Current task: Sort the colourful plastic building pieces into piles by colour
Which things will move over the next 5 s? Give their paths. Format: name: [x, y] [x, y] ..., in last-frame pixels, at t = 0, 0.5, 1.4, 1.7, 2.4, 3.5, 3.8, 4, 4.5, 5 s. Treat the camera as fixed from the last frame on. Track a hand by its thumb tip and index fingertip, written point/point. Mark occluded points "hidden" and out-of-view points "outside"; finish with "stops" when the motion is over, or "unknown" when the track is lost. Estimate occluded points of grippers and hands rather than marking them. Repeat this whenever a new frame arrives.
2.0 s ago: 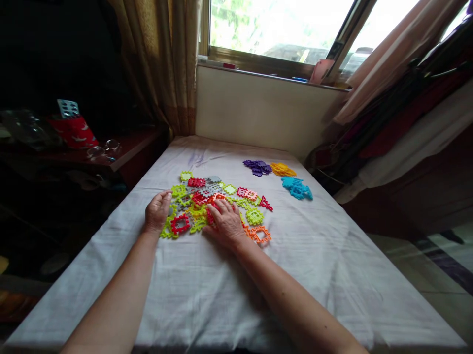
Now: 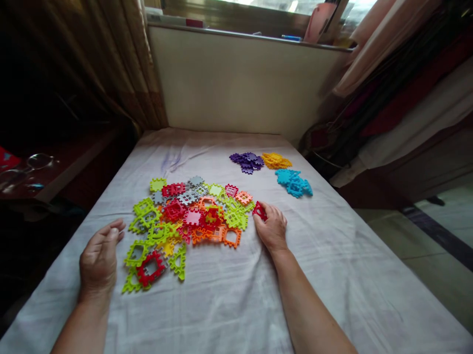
red triangle piece: [259, 209] [263, 211] [240, 218] [243, 219] stops
left hand: [117, 228]/[121, 224] [129, 229]/[132, 224] [120, 234]/[123, 229] [118, 239]/[122, 234] [119, 244]/[124, 233] [124, 252]/[126, 238] unknown
right hand: [257, 213]/[257, 203] [256, 212]/[261, 201] [248, 214]/[245, 205] [252, 219]/[250, 209] [259, 238]/[253, 230] [258, 236]/[250, 230] [259, 235]/[251, 230] [258, 235]/[250, 231] [247, 238]/[241, 233] [219, 240]/[215, 237]

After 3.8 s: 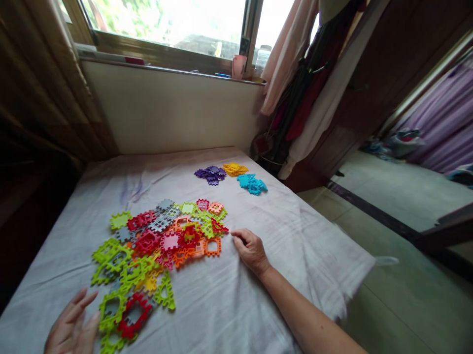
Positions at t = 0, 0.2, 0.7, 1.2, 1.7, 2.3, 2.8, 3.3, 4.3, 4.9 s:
orange square frame piece: [213, 247] [213, 247] [213, 247] [213, 246] [212, 245] [239, 218] [242, 220] [244, 222] hidden hidden
orange square frame piece: hidden hidden hidden hidden hidden [217, 250] [217, 250] [216, 252] [245, 217] [245, 219]
right hand: [236, 238]/[229, 237] [236, 239]/[229, 238] [227, 245]/[220, 242] [203, 256]/[198, 255] [221, 237]/[217, 236] [244, 211]/[243, 214] [242, 218]/[240, 218] [220, 259]/[218, 245] [247, 217]/[252, 209] [211, 270]/[209, 253]

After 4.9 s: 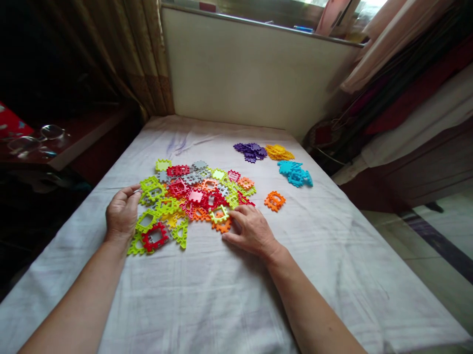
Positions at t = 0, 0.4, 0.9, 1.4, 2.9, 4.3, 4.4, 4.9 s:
orange square piece: [222, 225] [236, 220] [276, 200] [274, 200] hidden hidden hidden hidden
orange triangle piece: hidden hidden [201, 214] [201, 214] [201, 214] [201, 214] [214, 202] [277, 199]
right hand: [224, 233]/[226, 218] [236, 225]/[240, 216] [279, 199]/[284, 197] [273, 196]/[272, 191] [225, 201]/[222, 193] [216, 209]/[213, 207] [229, 202]/[226, 200] [290, 198]/[290, 197]

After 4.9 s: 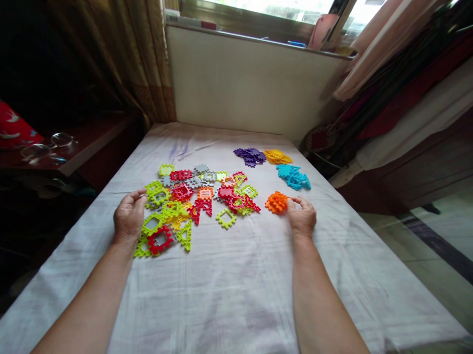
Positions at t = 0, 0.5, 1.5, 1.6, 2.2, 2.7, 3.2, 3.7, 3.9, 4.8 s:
orange window square piece: [205, 194] [205, 194] [211, 189] [227, 187] [280, 200] [279, 201] [279, 201] [279, 201] [279, 201] hidden
orange square piece: hidden hidden hidden hidden hidden hidden [206, 191] [206, 191] [205, 193] [245, 193]
left hand: [146, 196]/[145, 191] [146, 197]/[145, 191] [147, 196]/[146, 191] [147, 197]/[146, 191] [147, 196]/[146, 191] [148, 197]/[147, 191] [159, 201]/[162, 195] [162, 203]/[165, 203] stops
right hand: [290, 200]/[290, 200] [246, 197]/[244, 193] [213, 196]/[214, 185] [228, 194]/[232, 184] [290, 204]/[295, 204] [186, 204]/[181, 193] [207, 190]/[207, 187] [205, 196]/[208, 190] [206, 195]/[206, 190] [260, 185]/[257, 181]

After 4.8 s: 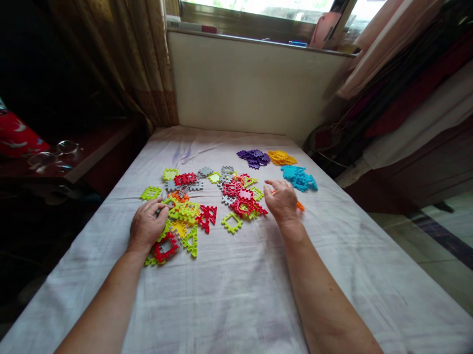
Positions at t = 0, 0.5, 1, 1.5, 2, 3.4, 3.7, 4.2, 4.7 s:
orange square piece: [251, 196] [276, 196] [276, 196] [276, 196] hidden hidden hidden hidden hidden
orange lattice piece: [178, 197] [178, 197] [178, 197] [179, 203] hidden [276, 195] hidden hidden hidden
orange open square piece: hidden [177, 208] [177, 208] [177, 208] [177, 208] [218, 189] [275, 200] hidden hidden
pile of orange pieces: hidden hidden hidden hidden hidden [281, 205] [281, 205] [296, 202] [324, 202]
left hand: [165, 207]/[168, 209] [163, 208]/[164, 203] [168, 210]/[170, 203] [172, 212]/[176, 207] [176, 215]/[181, 211] [169, 209]/[171, 201] stops
right hand: [266, 187]/[262, 183] [191, 207]/[193, 204] [197, 203]/[197, 202] [185, 201]/[186, 202] [256, 195]/[253, 200] [221, 183]/[219, 179] [280, 190]/[277, 189] [271, 199]/[272, 196] [303, 200]/[305, 197]

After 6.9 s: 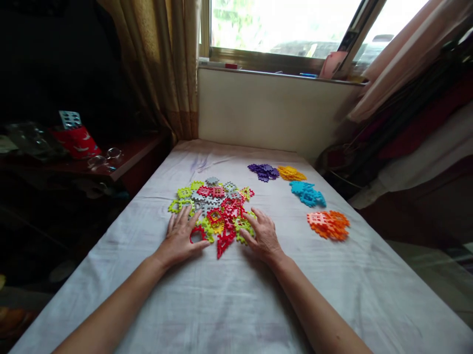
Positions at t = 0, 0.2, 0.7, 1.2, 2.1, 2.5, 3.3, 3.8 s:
red triangle piece: hidden hidden [246, 214] [279, 213] stops
red triangle piece: hidden hidden hidden [245, 216] [262, 205] [282, 210] stops
left hand: [206, 240]/[201, 211] [203, 213]/[198, 199] [174, 202]/[173, 197] [176, 203]/[175, 198] [180, 205]/[179, 199] stops
right hand: [240, 230]/[240, 215] [231, 240]/[228, 229] [250, 221]/[246, 219] [284, 217]/[287, 211] [266, 215]/[265, 212] [286, 218]/[286, 218] [243, 231]/[244, 217] [237, 231]/[232, 223]

